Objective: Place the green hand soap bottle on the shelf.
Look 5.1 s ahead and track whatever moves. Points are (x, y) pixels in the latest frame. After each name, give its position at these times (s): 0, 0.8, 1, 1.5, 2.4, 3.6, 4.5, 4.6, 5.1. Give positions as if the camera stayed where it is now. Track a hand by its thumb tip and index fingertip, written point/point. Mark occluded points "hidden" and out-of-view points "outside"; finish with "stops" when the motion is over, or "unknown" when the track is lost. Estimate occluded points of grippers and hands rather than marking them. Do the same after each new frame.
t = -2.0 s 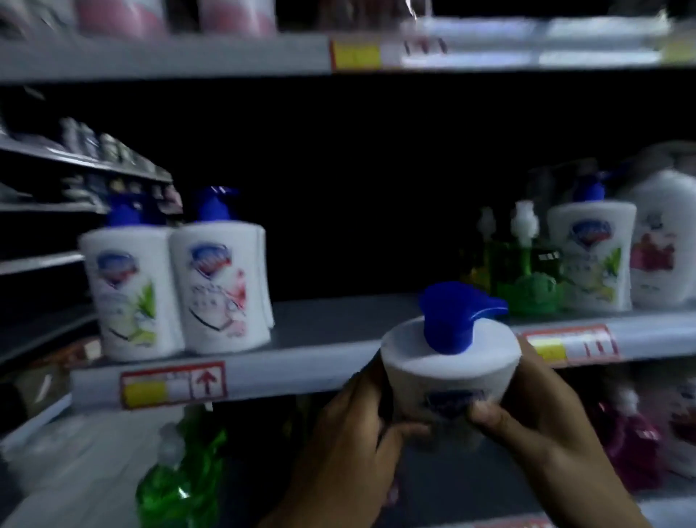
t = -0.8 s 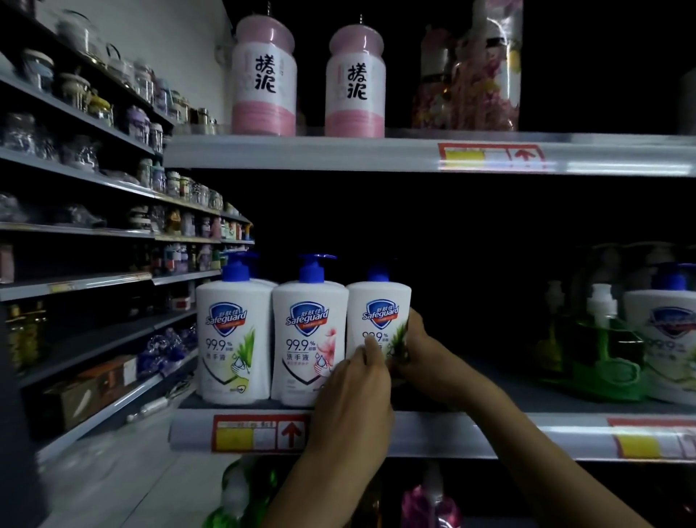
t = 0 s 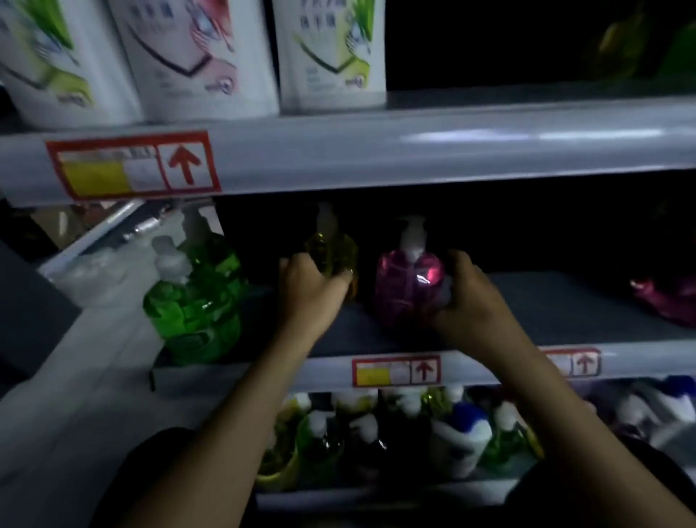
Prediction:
yellow hand soap bottle: (331, 261) (493, 269) (492, 271) (487, 278) stops
pink hand soap bottle: (410, 285) (554, 295) (546, 296) stops
green hand soap bottle: outside outside outside outside (590, 188) (303, 277) (268, 264) stops
left hand: (343, 270)/(323, 274) (510, 277)/(485, 263) (653, 210)/(630, 212) outside/(692, 10) (557, 231)/(505, 90) (203, 317)/(162, 288) (255, 346)/(252, 348) (299, 375)/(295, 386) (310, 442)/(309, 406)
right hand: (409, 314)/(432, 265) (549, 316)/(597, 250) outside outside (607, 278)/outside (307, 294)/(323, 258) (333, 288)/(328, 263) (370, 319)/(362, 315) (359, 486)/(352, 456)

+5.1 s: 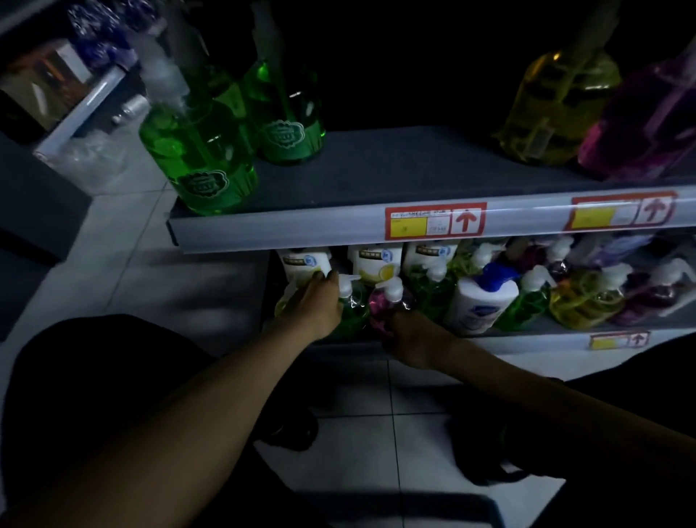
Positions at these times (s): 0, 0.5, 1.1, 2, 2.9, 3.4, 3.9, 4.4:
green hand soap bottle: (283, 111) (283, 111) (283, 111) (283, 111) (283, 111) (283, 111) (273, 87) (262, 91)
green hand soap bottle: (350, 312) (353, 316) (370, 311) (345, 139) (283, 148) stops
left hand: (337, 301)/(334, 271) (341, 297)/(360, 288) (356, 183)/(371, 184) (309, 174)/(294, 89) (224, 171)/(156, 101) (222, 173)/(159, 107) (257, 175)/(148, 89) (277, 184)/(151, 99)
right hand: (385, 336)/(377, 314) (380, 319)/(373, 293) (390, 346)/(363, 287) (332, 188)/(358, 75) (280, 181)/(292, 70) (287, 173)/(288, 71) (318, 63)/(299, 67) (300, 92)/(288, 110)

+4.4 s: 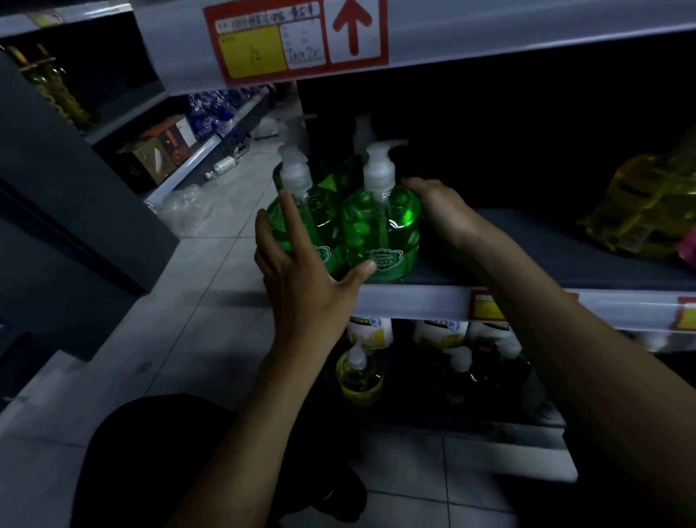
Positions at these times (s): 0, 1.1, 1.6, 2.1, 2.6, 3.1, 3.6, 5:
green hand soap bottle: (357, 174) (356, 176) (376, 179) stops
green hand soap bottle: (632, 408) (632, 408) (632, 408) (632, 408) (639, 403) outside outside (446, 191)
left hand: (374, 261)/(285, 191) (286, 178)/(315, 183) (330, 226)/(332, 224) (539, 415)/(536, 415) (574, 441)/(580, 411) (673, 503)/(669, 424) (684, 356)/(690, 343) (453, 260)/(450, 208)
right hand: (397, 181)/(385, 196) (410, 182)/(416, 176) (475, 273)/(460, 263) (659, 422)/(663, 412) (621, 378)/(633, 366) outside outside (453, 212)/(466, 189)

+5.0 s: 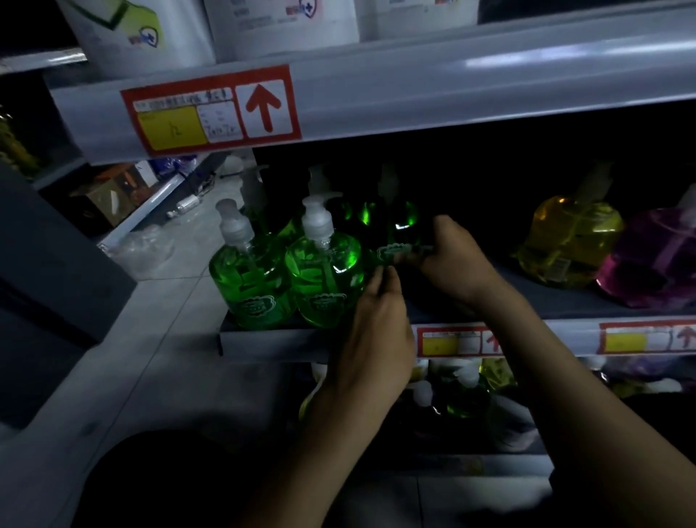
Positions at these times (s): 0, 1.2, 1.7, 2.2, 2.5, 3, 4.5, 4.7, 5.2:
green hand soap bottle: (465, 397) (445, 403) (453, 434) (457, 397) (461, 295) (430, 263) (403, 274) (405, 274) (395, 269)
left hand: (396, 301)/(390, 251) (381, 388)/(389, 369) (414, 448)/(424, 387) (472, 421)/(456, 326) (475, 304)/(439, 237) (396, 288)/(382, 224) (233, 244)/(240, 241) (233, 245)/(239, 241) (331, 255)/(336, 243)
right hand: (397, 253)/(407, 230) (444, 391)/(445, 379) (463, 412)/(449, 402) (476, 303)/(469, 283) (490, 320)/(485, 207) (434, 299)/(438, 206) (406, 222)/(391, 234) (409, 225)/(395, 236) (560, 222)/(546, 208)

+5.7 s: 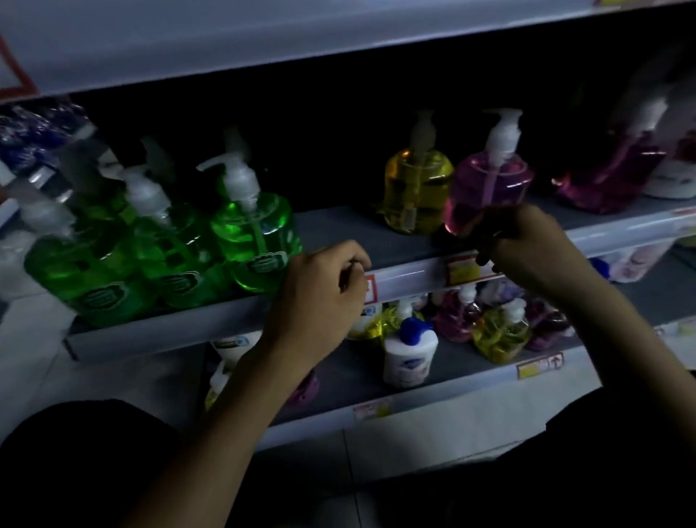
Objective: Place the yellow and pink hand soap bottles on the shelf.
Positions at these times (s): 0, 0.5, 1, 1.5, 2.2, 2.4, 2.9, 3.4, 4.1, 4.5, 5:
white Safeguard bottle with pink label: (409, 357) (409, 358) (398, 363) (390, 353) (346, 173) (362, 17) outside outside outside outside outside
left hand: (357, 261)/(366, 269) (391, 356)/(399, 333) (386, 377)/(389, 341) (357, 335)/(373, 330) (352, 274)/(352, 218) (307, 90)/(262, 5) outside outside outside (311, 205)/(320, 221) (377, 353)/(379, 353)
right hand: (480, 243)/(457, 243) (431, 358)/(427, 325) (405, 374)/(396, 333) (380, 372)/(380, 315) (330, 163)/(335, 77) (310, 71)/outside unknown

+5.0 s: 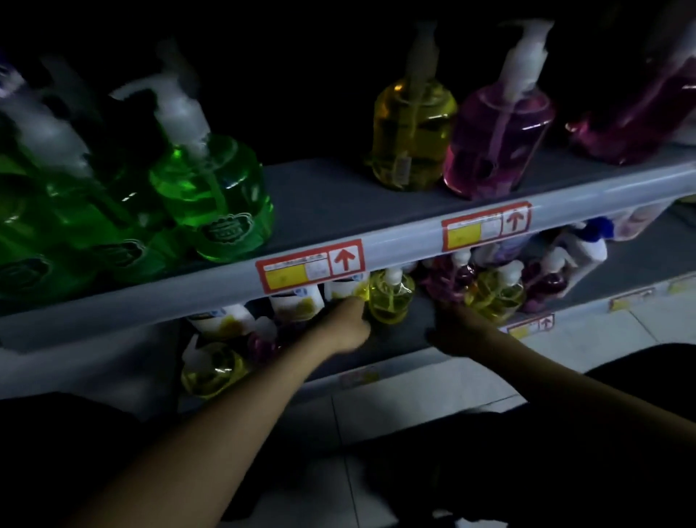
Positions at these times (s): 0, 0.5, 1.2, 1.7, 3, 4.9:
yellow hand soap bottle: (390, 296) (392, 299) (399, 322) (552, 156) outside outside
left hand: (364, 323)/(367, 322) (381, 292)/(399, 269) (405, 357)/(400, 299) (643, 210)/outside outside outside
right hand: (427, 329)/(431, 311) (406, 313)/(403, 279) (410, 352)/(410, 287) (633, 234)/outside outside unknown

